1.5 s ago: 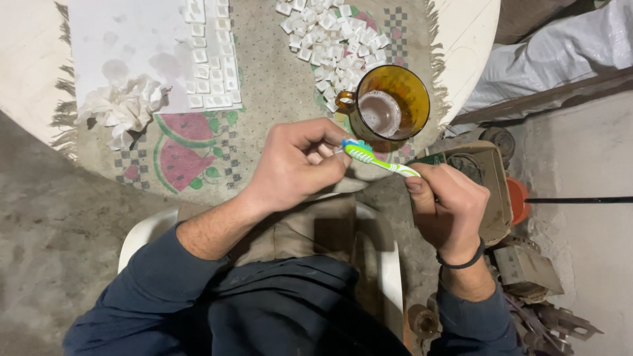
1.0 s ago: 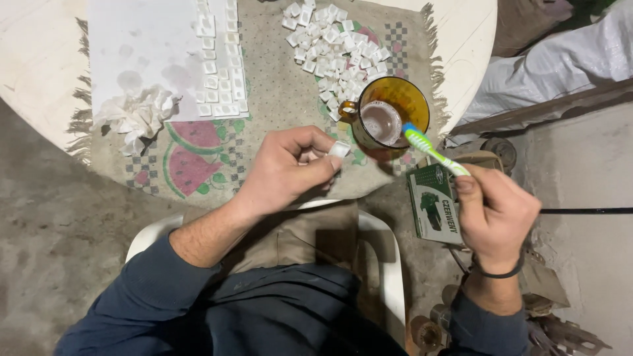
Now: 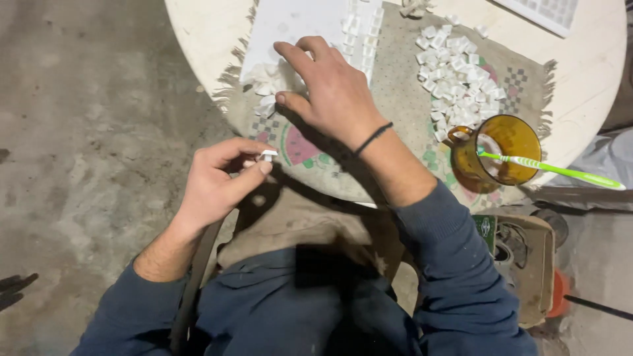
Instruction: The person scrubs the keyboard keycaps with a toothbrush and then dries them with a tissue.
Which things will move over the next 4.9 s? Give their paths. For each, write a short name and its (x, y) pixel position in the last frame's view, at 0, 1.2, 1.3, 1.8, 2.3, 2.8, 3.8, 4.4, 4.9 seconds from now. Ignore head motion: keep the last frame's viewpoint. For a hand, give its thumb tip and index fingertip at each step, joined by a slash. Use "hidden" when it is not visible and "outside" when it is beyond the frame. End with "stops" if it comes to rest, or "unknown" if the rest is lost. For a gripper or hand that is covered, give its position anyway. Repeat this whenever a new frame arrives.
crumpled white tissue: (267, 85) (352, 176) (355, 182) (375, 196) (364, 211) (364, 224) (364, 219) (368, 210) (361, 202)
left hand: (268, 167)/(272, 155) (350, 186)/(369, 167) (352, 187)/(373, 169) (365, 200)/(369, 185) (362, 209)/(368, 194) (365, 221)/(372, 215) (369, 211)/(376, 202) (364, 201)/(371, 194) (362, 200)/(373, 186)
right hand: (279, 97)/(279, 46) (379, 177)/(381, 148) (377, 180)/(381, 161) (383, 209)/(394, 182) (376, 215)/(391, 202) (363, 233)/(385, 211) (374, 225)/(392, 208) (380, 215)/(406, 198) (392, 207)/(387, 194)

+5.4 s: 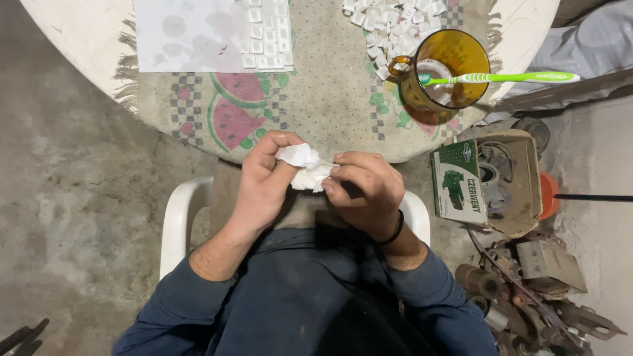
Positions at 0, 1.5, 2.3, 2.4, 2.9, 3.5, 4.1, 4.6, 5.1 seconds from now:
crumpled white tissue: (308, 168) (318, 179) (321, 169) (322, 168) (325, 163) (323, 177) (281, 201) (211, 207) (201, 185)
left hand: (301, 155)/(302, 148) (316, 176)/(319, 164) (313, 182)/(321, 161) (315, 183)/(321, 159) (316, 176)/(324, 143) (318, 183)/(325, 162) (263, 209)/(267, 193) (203, 198)/(216, 187) (193, 182)/(198, 174)
right hand: (327, 176)/(339, 169) (332, 177)/(328, 178) (348, 162)/(347, 162) (353, 166)/(354, 157) (342, 178)/(348, 165) (337, 183)/(345, 167) (309, 160)/(305, 148) (282, 200)/(273, 195) (290, 188)/(287, 177)

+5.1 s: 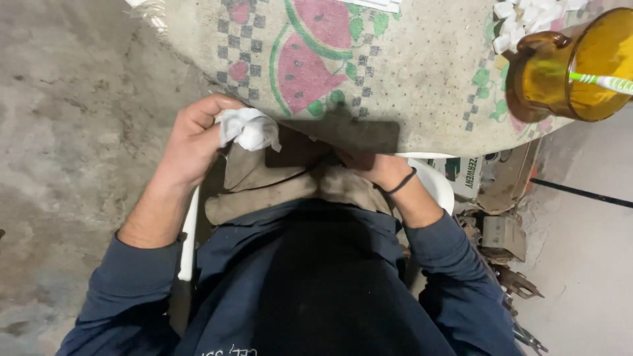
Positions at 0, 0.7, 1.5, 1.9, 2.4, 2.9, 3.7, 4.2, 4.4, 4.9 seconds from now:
crumpled white tissue: (248, 130) (271, 152) (295, 142) (297, 148) (301, 154) (301, 151) (302, 155) (301, 151) (302, 157) (288, 192)
left hand: (239, 124)/(245, 114) (246, 149)/(262, 134) (271, 131)/(283, 122) (276, 135)/(285, 130) (280, 142)/(281, 143) (278, 140)/(284, 136) (283, 145)/(292, 140) (282, 138)/(295, 126) (282, 147)/(291, 134) (284, 167)/(289, 169)
right hand: (337, 144)/(335, 130) (318, 136)/(307, 121) outside outside outside outside outside outside outside (501, 210)/(489, 184)

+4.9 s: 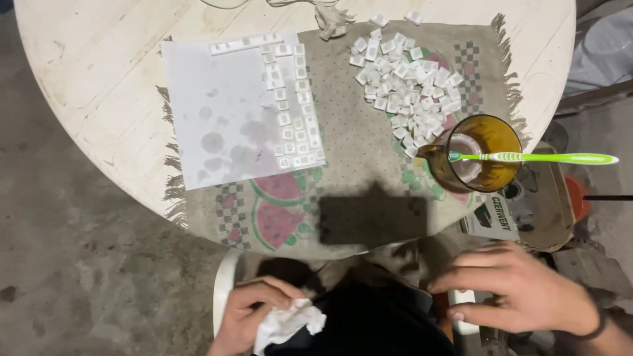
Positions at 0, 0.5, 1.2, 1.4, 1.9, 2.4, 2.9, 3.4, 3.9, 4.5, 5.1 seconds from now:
green and white toothbrush: (530, 157) (530, 157) (530, 157) (530, 157) (530, 157) (530, 157) (530, 157) (522, 152) (502, 154) (559, 152) (461, 209)
crumpled white tissue: (290, 322) (285, 210) (276, 197) (273, 208) (278, 197) stops
white keycap: (357, 60) (357, 60) (357, 60) (357, 60) (357, 60) (376, 48) (371, 59) (389, 204) (390, 209) (407, 197) (441, 190)
left hand: (281, 305)/(285, 306) (275, 231)/(281, 202) (244, 198)/(275, 178) (261, 207)/(284, 183) (328, 151)/(336, 121) (381, 41)/(390, 39) (383, 59)/(386, 51) (404, 217)/(409, 204) (405, 217)/(407, 208) (422, 208)/(429, 197) (464, 208)/(471, 185)
right hand: (456, 313)/(440, 290) (380, 278)/(369, 269) (370, 254)/(362, 245) (365, 255)/(357, 247) (376, 260)/(369, 250) (389, 256)/(381, 244) (410, 273)/(400, 261) (563, 172)/(557, 139) (550, 158)/(547, 148) (598, 174)/(589, 152) (499, 226)/(495, 212)

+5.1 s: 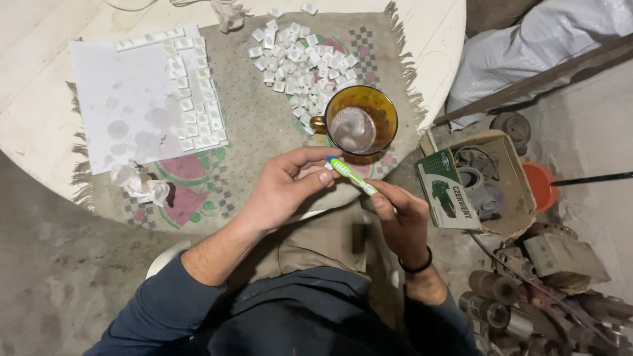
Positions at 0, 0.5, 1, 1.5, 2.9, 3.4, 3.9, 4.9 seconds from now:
green and white toothbrush: (370, 189) (367, 200) (369, 191) (374, 196) (388, 199) (381, 194) (361, 201) (354, 196)
white keycap: (328, 166) (330, 177) (332, 170) (330, 176) (329, 192) (319, 180) (321, 172) (311, 180)
left hand: (328, 175)/(338, 154) (330, 183)/(338, 163) (334, 177)/(343, 159) (328, 183)/(336, 170) (330, 199)/(332, 185) (320, 192)/(325, 176) (316, 180)/(324, 168) (317, 188)/(325, 176)
right hand: (376, 194)/(372, 181) (375, 203)/(369, 192) (374, 195)/(372, 183) (377, 199)/(372, 188) (389, 200)/(383, 189) (382, 197)/(376, 187) (367, 206)/(359, 194) (354, 200)/(349, 188)

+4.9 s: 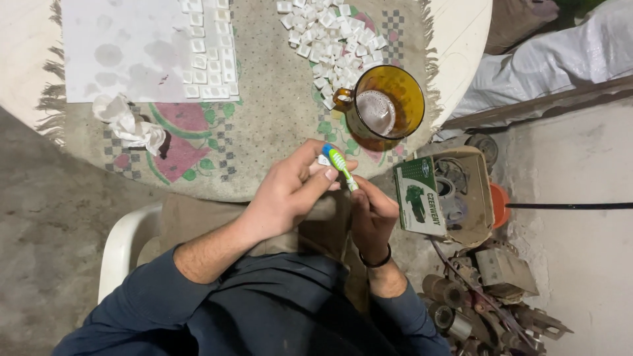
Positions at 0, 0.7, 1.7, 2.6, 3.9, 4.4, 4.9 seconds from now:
green and white toothbrush: (352, 185) (356, 183) (344, 183) (346, 184) (337, 188) (339, 189) (333, 191)
white keycap: (323, 159) (327, 156) (317, 155) (326, 154) (315, 159) (325, 165) (314, 150)
left hand: (330, 169)/(339, 157) (324, 160)/(341, 141) (308, 156)/(329, 139) (327, 158)/(347, 136) (316, 166)/(335, 141) (320, 168)/(337, 149) (314, 157)/(332, 135)
right hand: (357, 188)/(354, 176) (361, 187)/(359, 174) (349, 189)/(344, 175) (351, 193)/(343, 179) (344, 196)/(334, 200) (345, 200)/(335, 205) (340, 200)/(329, 208)

